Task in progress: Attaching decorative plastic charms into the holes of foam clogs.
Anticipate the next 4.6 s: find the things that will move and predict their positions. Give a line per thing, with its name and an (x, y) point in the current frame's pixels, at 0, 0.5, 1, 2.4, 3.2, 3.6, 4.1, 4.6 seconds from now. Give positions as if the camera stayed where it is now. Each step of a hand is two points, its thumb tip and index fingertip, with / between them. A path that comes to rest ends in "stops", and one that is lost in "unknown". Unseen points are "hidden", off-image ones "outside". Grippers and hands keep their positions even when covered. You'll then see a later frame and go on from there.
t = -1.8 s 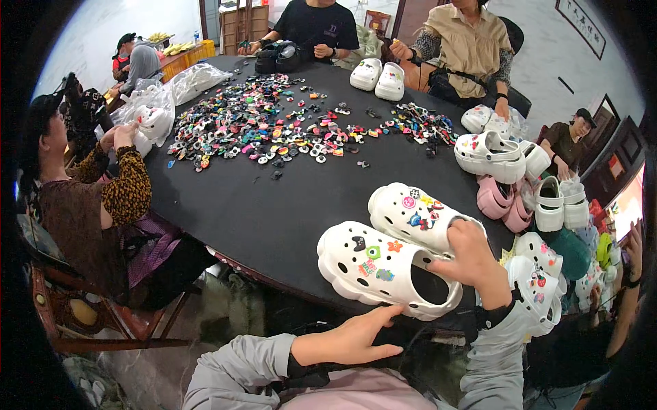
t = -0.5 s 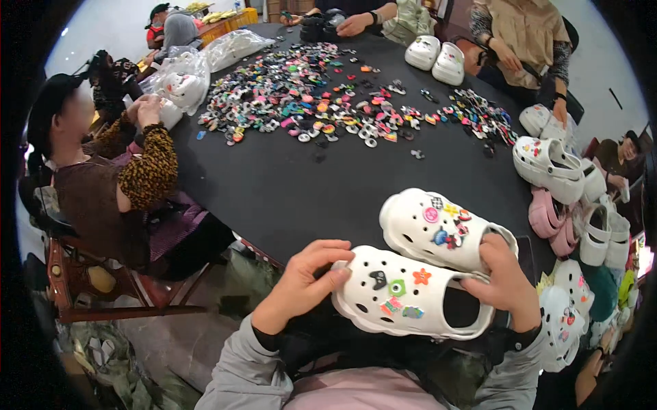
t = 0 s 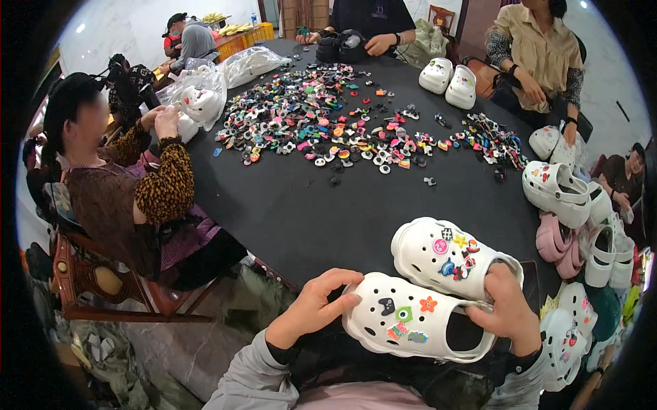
round white and black charm: (319, 162) (319, 162) (329, 174) (320, 188) stops
black and white letter Y charm: hidden hidden hidden hidden hidden hidden (326, 148) (369, 268)
left hand: (359, 298)/(361, 279) (320, 189)/(322, 181) (325, 172)/(329, 170) (333, 187)/(333, 188) (306, 167)/(306, 165) (309, 135)/(299, 141) (325, 152)/(322, 151) (361, 267)/(358, 264)

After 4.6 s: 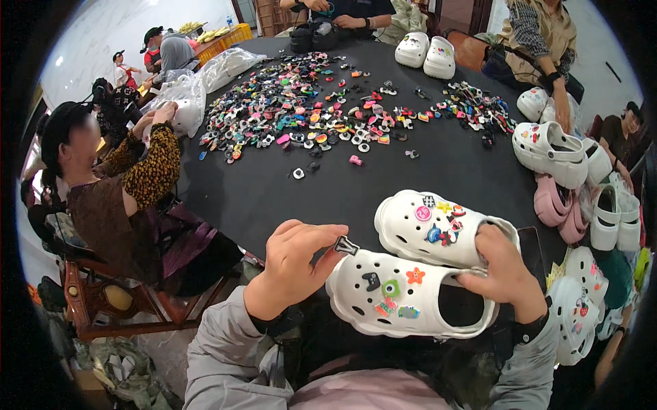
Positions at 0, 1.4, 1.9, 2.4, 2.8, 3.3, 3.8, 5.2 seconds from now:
black and white letter Y charm: (346, 246) (366, 299) hidden hidden hidden (378, 266) (375, 267) hidden
left hand: (339, 246)/(332, 243) (356, 308)/(360, 305) (375, 262)/(376, 258) (370, 261)/(369, 259) (362, 270)/(371, 267) (360, 274)/(370, 271) (343, 283)/(368, 275) (363, 264)/(358, 257)

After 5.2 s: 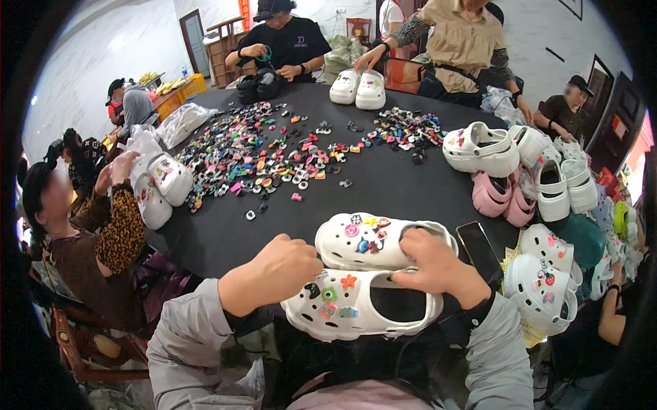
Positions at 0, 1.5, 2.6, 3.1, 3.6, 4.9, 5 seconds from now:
left hand: (311, 281)/(306, 276) (310, 276)/(323, 272) (301, 285)/(309, 284) (315, 286)/(320, 279) (310, 278)/(318, 268) (326, 285)/(314, 275) (327, 284)/(312, 273)

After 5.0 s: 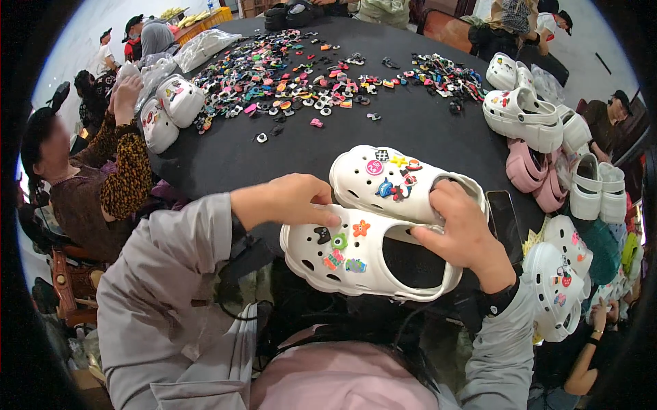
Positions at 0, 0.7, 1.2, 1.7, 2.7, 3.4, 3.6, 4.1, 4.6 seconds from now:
white clog with green monster and orange flower charms: (370, 254) (370, 252) (362, 254) (349, 253) (351, 254) (356, 250) (358, 251) (369, 253) (369, 256)
black and white letter Y charm: hidden (335, 210) (337, 215) hidden hidden (346, 220) (344, 221) (337, 227) (333, 222)
left hand: (336, 226)/(321, 211) (321, 201)/(317, 203) (328, 243)/(316, 202) (331, 271)/(318, 204) (335, 278)/(318, 207) (331, 277)/(318, 206) (328, 279)/(327, 210) (321, 285)/(326, 232) (307, 279)/(327, 222)
right hand: (419, 232)/(434, 212) (424, 232)/(438, 208) (375, 228)/(376, 220) (354, 230)/(356, 223) (359, 239)/(361, 230) (371, 227)/(382, 219) (392, 231)/(401, 227) (383, 290)/(407, 279) (366, 277)/(395, 274)

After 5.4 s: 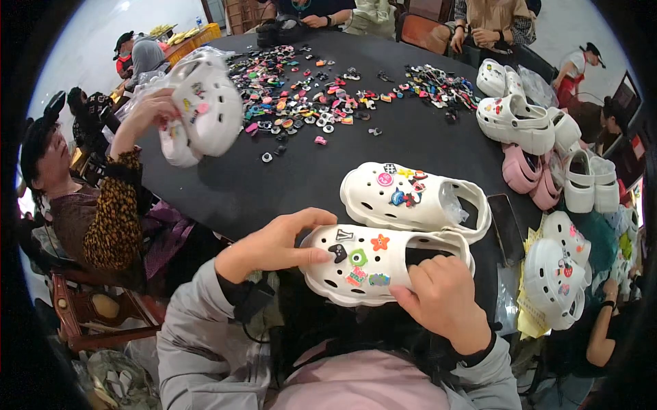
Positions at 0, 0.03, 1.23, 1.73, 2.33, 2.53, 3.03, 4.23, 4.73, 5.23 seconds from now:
white clog with green monster and orange flower charms: (384, 266) (385, 266) (383, 270) (385, 267) (381, 265) (380, 265) (380, 266) (406, 282) (405, 286) (400, 287)
white clog with pink circle and yellow star charms: (411, 200) (411, 200) (411, 200) (415, 200) (407, 201) (407, 201) (408, 202) (429, 213) (432, 220) (429, 225)
black and white letter Y charm: (344, 235) (344, 234) (345, 239) (340, 234) (335, 228) (337, 227) (336, 228) (369, 250) (366, 259) (360, 262)
small purple and green charm: (375, 131) (375, 131) (375, 131) (375, 131) hidden hidden hidden (361, 190) (386, 193) (385, 194)
left hand: (331, 269)/(338, 226) (333, 262)/(338, 222) (345, 241)/(345, 231) (371, 223)/(371, 214) (373, 144)/(387, 135) (372, 149)/(384, 144) (361, 159)/(363, 156) (356, 198)/(354, 188) (378, 200)/(382, 191) (370, 204)/(381, 196)
right hand: (395, 291)/(418, 287) (396, 292)/(418, 288) (399, 299)/(420, 292) (423, 246)/(439, 204) (423, 239)/(430, 214) (421, 242)/(429, 216) (421, 243)/(430, 216) (448, 257)/(459, 238) (444, 268)/(459, 249) (440, 274)/(456, 252)

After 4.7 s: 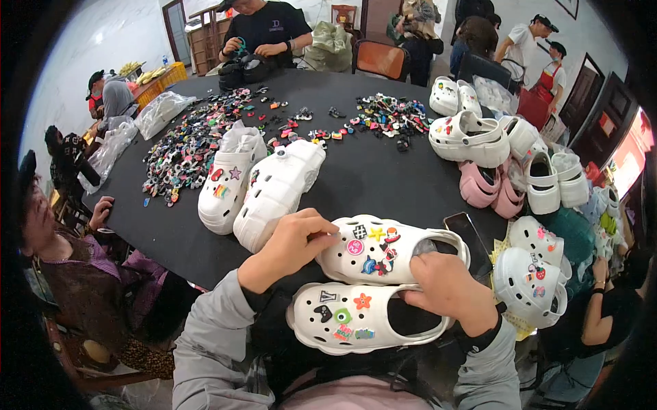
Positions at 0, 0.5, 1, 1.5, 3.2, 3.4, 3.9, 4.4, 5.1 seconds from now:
white clog with green monster and orange flower charms: (370, 317) (364, 319) (352, 341) (353, 338) (352, 337) (351, 337) (351, 336) (342, 339) (402, 319)
white clog with pink circle and yellow star charms: (390, 251) (388, 252) (368, 269) (365, 267) (369, 268) (370, 269) (366, 268) (365, 270) (467, 206)
black and white letter Y charm: (328, 296) (324, 300) (310, 335) (309, 326) (302, 321) (302, 321) (304, 322) (294, 323) hidden
small purple and green charm: (338, 235) (337, 234) (325, 248) (312, 258) hidden hidden hidden hidden hidden
left hand: (332, 241)/(335, 232) (325, 246)/(334, 237) (313, 261)/(318, 252) (304, 271)/(303, 265) (292, 281)/(312, 268) (291, 278)/(310, 267) (309, 265)/(308, 256) (305, 267)/(301, 257) (261, 218)/(267, 211)
right hand: (405, 295)/(418, 276) (402, 302)/(415, 279) (396, 314)/(404, 298) (394, 306)/(402, 286) (386, 306)/(393, 283) (385, 306)/(392, 283) (387, 305)/(395, 283) (367, 310)/(377, 280) (465, 267)/(477, 246)

